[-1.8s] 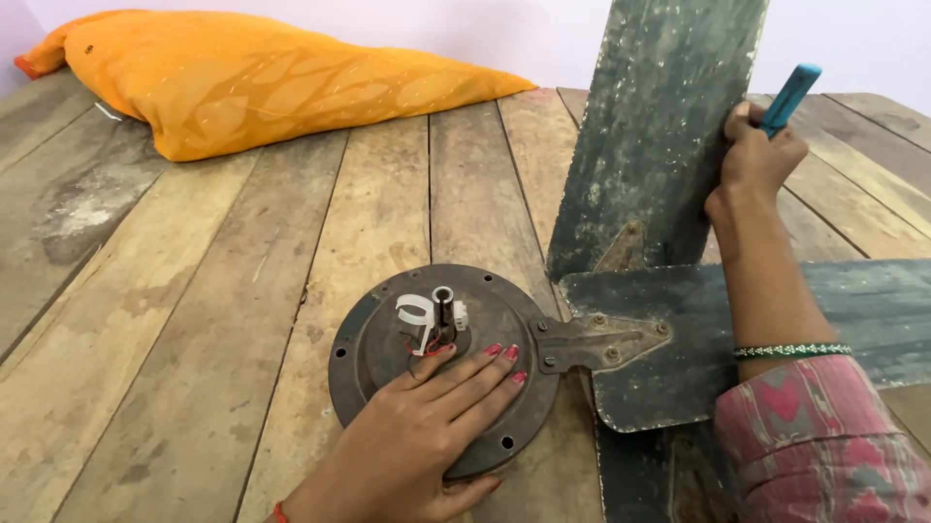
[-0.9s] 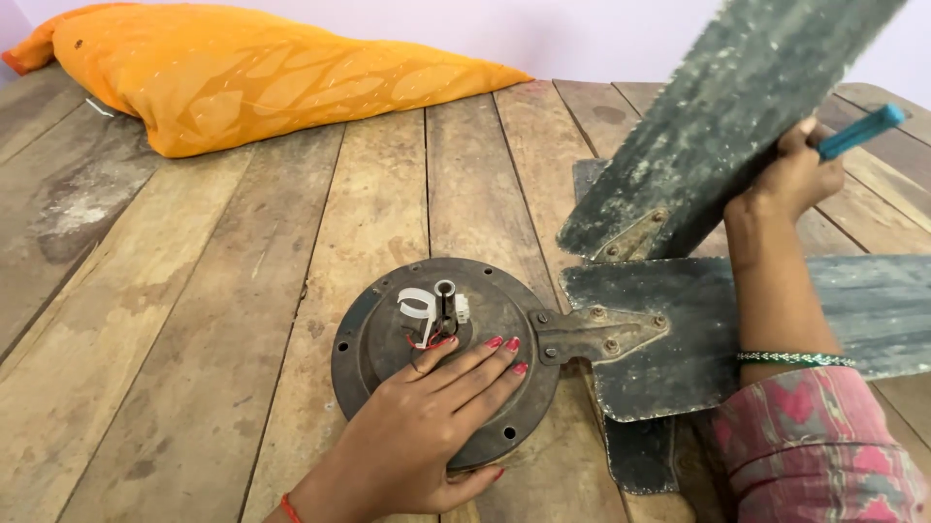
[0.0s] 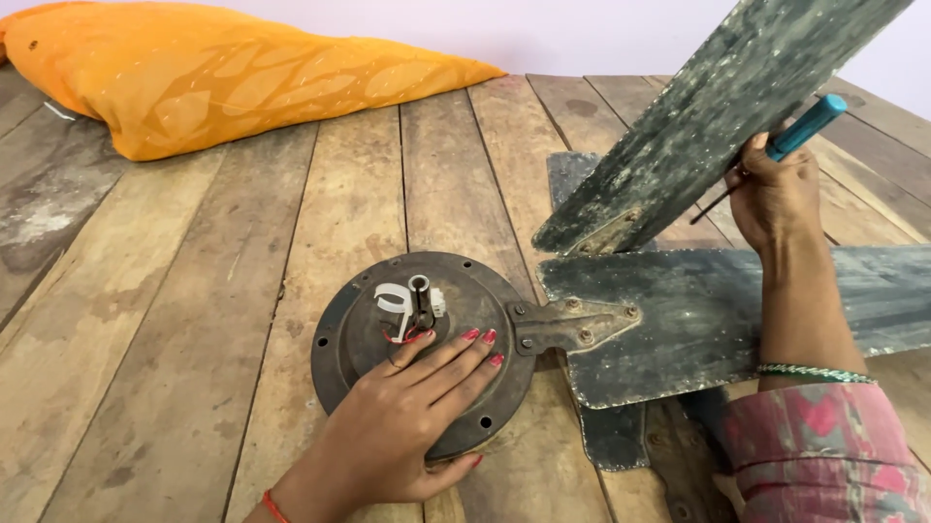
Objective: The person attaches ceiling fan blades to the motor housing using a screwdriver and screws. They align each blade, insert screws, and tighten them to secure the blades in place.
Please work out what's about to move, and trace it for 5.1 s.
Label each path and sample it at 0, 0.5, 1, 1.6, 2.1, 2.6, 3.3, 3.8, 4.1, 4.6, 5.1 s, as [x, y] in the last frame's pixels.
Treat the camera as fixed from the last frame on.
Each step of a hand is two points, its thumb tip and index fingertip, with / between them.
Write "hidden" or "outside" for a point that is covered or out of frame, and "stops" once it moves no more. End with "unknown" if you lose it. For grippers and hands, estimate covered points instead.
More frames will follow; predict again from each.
loose dark grey fan blade: [713, 116] [764, 161] [722, 118] [648, 101] outside outside outside outside outside outside outside
blue-handled screwdriver: [783, 147] [817, 188] [783, 175] [810, 78] [413, 93] [535, 317] [641, 302] [630, 283] [637, 292] [654, 346] [653, 366]
round fan motor housing with one attached blade: [422, 352] [422, 352] [422, 352] [422, 352] [422, 352] [422, 352] [458, 335] stops
left hand: [479, 456]/[490, 361] [475, 457]/[492, 365] [471, 460]/[490, 363] [433, 372]/[421, 303] [259, 307]/[288, 310] outside outside outside outside outside outside
right hand: [746, 132]/[767, 140] [783, 163]/[798, 159] [763, 141]/[774, 146] [761, 56]/[802, 26] [411, 125]/[383, 85] [536, 275]/[480, 256] [628, 311]/[615, 276] [616, 291]/[616, 271] [623, 301]/[626, 275] [650, 359]/[652, 328] [650, 378]/[649, 343]

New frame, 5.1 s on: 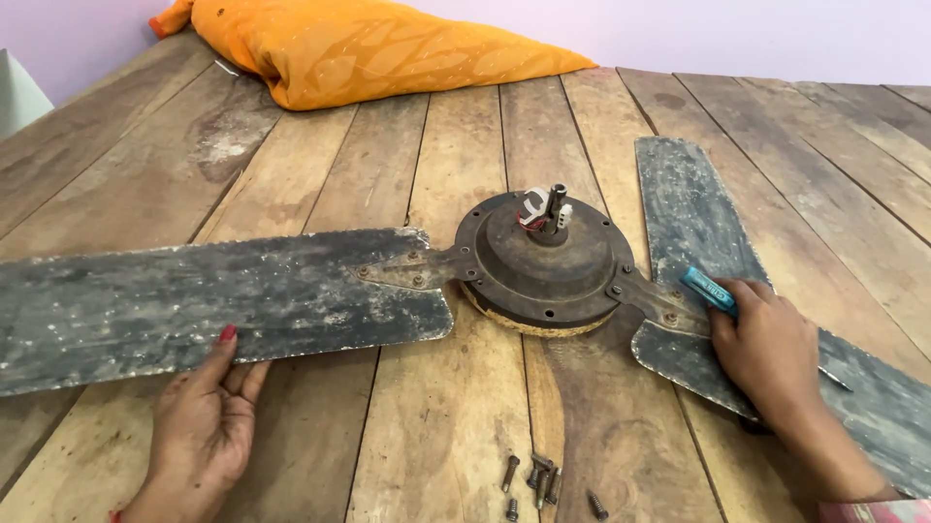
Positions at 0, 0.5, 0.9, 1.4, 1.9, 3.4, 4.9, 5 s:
loose dark grey fan blade: [211, 308] [196, 334] [185, 335] [207, 323] [205, 326] [209, 353] [222, 386] [224, 385]
blue-handled screwdriver: [720, 298] [714, 296] [706, 294] [615, 375] [493, 381] [513, 377] stops
left hand: [221, 342]/[230, 338] [241, 368]/[261, 371] [417, 387]/[414, 325] [393, 329]/[407, 272] [393, 322]/[414, 275] [346, 350]/[438, 308] [364, 395]/[434, 322] [370, 391]/[438, 318]
right hand: [715, 309]/[717, 281] [708, 307]/[711, 281] [702, 304]/[704, 277] [634, 354]/[617, 322] [491, 402]/[483, 363] [567, 431]/[561, 418] [570, 417]/[560, 400] [570, 415]/[563, 401]

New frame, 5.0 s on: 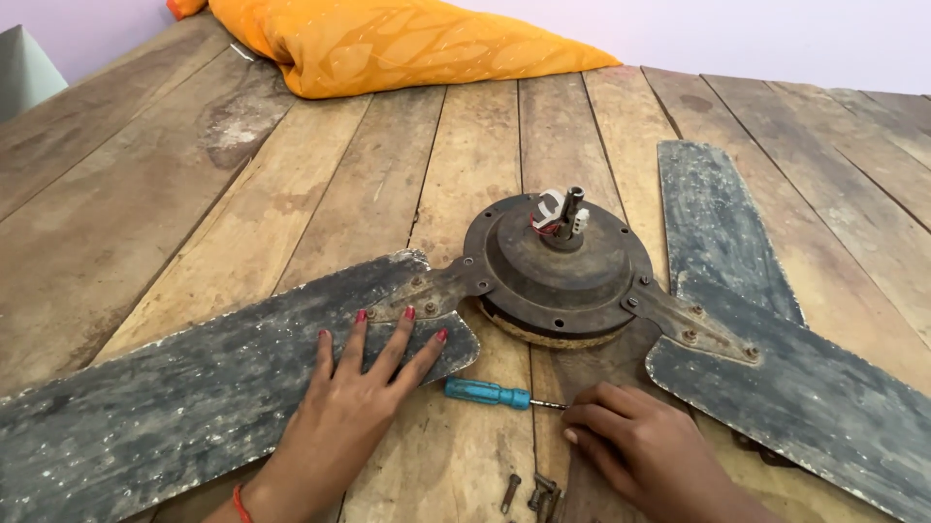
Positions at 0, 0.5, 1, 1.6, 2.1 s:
right hand: [575, 437]/[568, 421] [573, 438]/[566, 419] [576, 439]/[571, 421] [576, 440]/[570, 422] [554, 481]/[545, 466]

